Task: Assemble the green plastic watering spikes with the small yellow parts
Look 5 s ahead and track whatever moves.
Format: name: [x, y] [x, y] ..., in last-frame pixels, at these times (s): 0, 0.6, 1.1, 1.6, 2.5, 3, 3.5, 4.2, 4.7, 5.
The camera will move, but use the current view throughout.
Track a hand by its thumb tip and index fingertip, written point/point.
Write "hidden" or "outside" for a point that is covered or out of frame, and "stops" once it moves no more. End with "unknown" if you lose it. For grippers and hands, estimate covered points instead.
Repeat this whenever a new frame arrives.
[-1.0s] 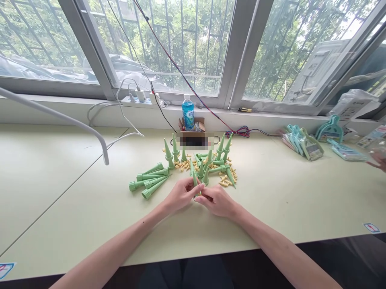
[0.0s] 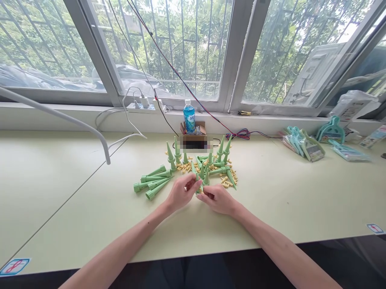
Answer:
green plastic watering spike: [198, 181] [193, 172] [185, 163] [188, 150] [191, 153] stops
bunch of green plastic watering spikes: [153, 182] [153, 182] [153, 182] [153, 182] [153, 182] [153, 182] [153, 182] [157, 183] [171, 189] [174, 186]
left hand: [201, 181]/[192, 188] [197, 175]/[190, 185] [191, 168]/[186, 177] [192, 145]/[189, 152] [194, 150]/[193, 153] [195, 148]/[194, 152] [192, 155]/[193, 155] [163, 182]/[163, 173] [176, 189]/[176, 181] [179, 184]/[177, 182]

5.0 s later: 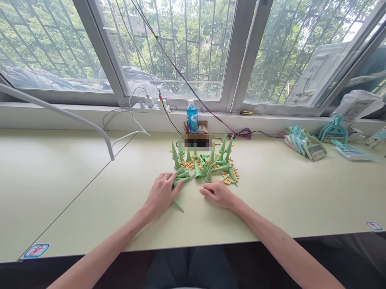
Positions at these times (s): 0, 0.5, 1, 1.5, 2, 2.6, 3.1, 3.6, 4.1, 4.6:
bunch of green plastic watering spikes: [178, 182] [179, 178] [171, 176] stops
green plastic watering spike: [221, 169] [221, 169] [221, 169] [221, 169] [220, 169] [223, 167] [228, 167] [229, 172] [223, 180] [222, 179]
left hand: [182, 181]/[180, 179] [184, 170]/[182, 175] [195, 171]/[194, 176] [207, 198]/[202, 204] [207, 197]/[198, 205] [208, 197]/[204, 203] [211, 196]/[216, 186] [213, 194]/[216, 189] [208, 190]/[211, 187] [209, 193]/[214, 188]
right hand: [200, 190]/[214, 195] [201, 190]/[214, 196] [207, 188]/[218, 197] [224, 171]/[223, 170] [222, 172]/[218, 172] [222, 169]/[219, 169] [230, 166]/[229, 168] [231, 165]/[232, 172] [223, 170]/[224, 178] [222, 169]/[222, 177]

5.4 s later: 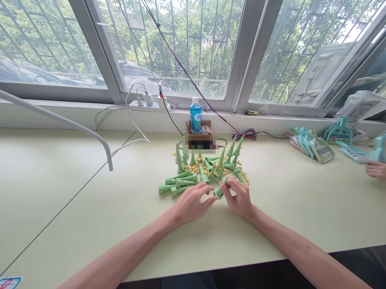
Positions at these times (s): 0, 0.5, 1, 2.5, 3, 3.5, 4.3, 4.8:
green plastic watering spike: [221, 189] [207, 192] [206, 192] [207, 190] [207, 190] [208, 190] [208, 190] [205, 188]
small yellow plastic valve: hidden hidden hidden hidden hidden hidden [228, 179] [217, 199]
left hand: [215, 197]/[215, 193] [208, 195]/[209, 197] [208, 197]/[205, 200] [208, 194]/[204, 198] [209, 195]/[204, 199] [209, 195]/[204, 199] [209, 195]/[203, 199] [205, 182]/[197, 192]
right hand: [225, 182]/[227, 190] [218, 190]/[214, 192] [230, 165]/[237, 174] [225, 176]/[224, 178] [225, 175]/[223, 178] [226, 176]/[226, 175] [230, 180]/[232, 181] [219, 198]/[219, 202]

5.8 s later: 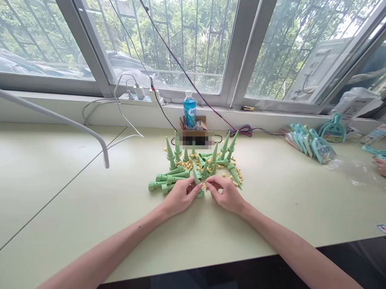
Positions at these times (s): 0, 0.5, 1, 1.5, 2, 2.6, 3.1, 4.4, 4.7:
green plastic watering spike: [198, 185] [198, 186] [198, 185] [198, 186] [198, 186] [200, 187] [199, 187] [202, 181] [206, 184]
small yellow plastic valve: [204, 186] [204, 187] [205, 185] [205, 186] [204, 186] [205, 186] [206, 186] [209, 180] [211, 179]
left hand: [202, 185]/[199, 192] [204, 192]/[199, 195] [205, 190]/[200, 191] [205, 191]/[201, 192] [205, 191]/[202, 191] [205, 192]/[202, 192] [205, 192]/[202, 192] [202, 187]/[201, 181] [199, 182]/[197, 181]
right hand: [207, 185]/[205, 188] [206, 185]/[204, 189] [208, 183]/[205, 186] [208, 182]/[206, 185] [207, 183]/[207, 187] [207, 182]/[210, 189] [208, 181]/[214, 192] [211, 177]/[215, 189] [214, 177]/[216, 187]

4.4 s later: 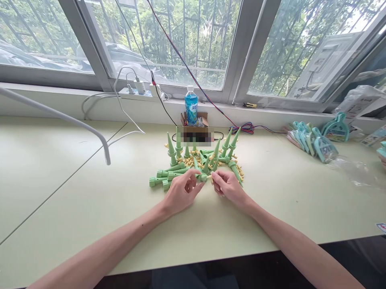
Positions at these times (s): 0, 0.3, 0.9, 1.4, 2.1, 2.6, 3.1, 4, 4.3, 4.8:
green plastic watering spike: [203, 177] [207, 181] [206, 188] [206, 189] [205, 189] [204, 189] [204, 186] [204, 178] [203, 179] [203, 182]
left hand: [202, 183]/[202, 178] [200, 179]/[198, 177] [201, 183]/[200, 179] [203, 184]/[200, 180] [202, 184]/[202, 180] [202, 185]/[202, 180] [201, 185]/[206, 180] [199, 180]/[196, 194] [207, 189]/[199, 191] [203, 188]/[210, 183]
right hand: [212, 173]/[216, 186] [215, 174]/[216, 183] [212, 178]/[213, 186] [211, 176]/[217, 190] [211, 176]/[221, 194] [211, 176]/[223, 196] [212, 175]/[222, 196] [215, 176]/[213, 186] [212, 177]/[212, 187] [211, 177]/[215, 189]

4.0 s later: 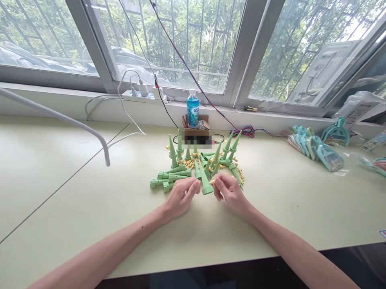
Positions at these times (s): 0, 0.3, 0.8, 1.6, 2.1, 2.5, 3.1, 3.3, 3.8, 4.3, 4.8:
green plastic watering spike: [204, 181] [203, 181] [203, 185] [206, 184] [205, 190] [205, 187] [205, 185] [204, 186] [202, 182] stops
left hand: [199, 182]/[197, 196] [207, 191]/[199, 194] [204, 191]/[210, 186] [196, 178]/[196, 191] [204, 185]/[194, 193] [206, 190]/[205, 184] [205, 191]/[209, 184] [200, 190]/[209, 183] [199, 184]/[204, 174] [200, 179]/[195, 180] [203, 185]/[203, 186]
right hand: [216, 179]/[213, 188] [213, 180]/[212, 189] [211, 180]/[216, 192] [213, 179]/[212, 186] [211, 181]/[209, 186] [212, 180]/[214, 190] [212, 180]/[216, 193] [211, 181]/[216, 193] [210, 180]/[212, 190] [212, 180]/[211, 187] [210, 182]/[206, 185]

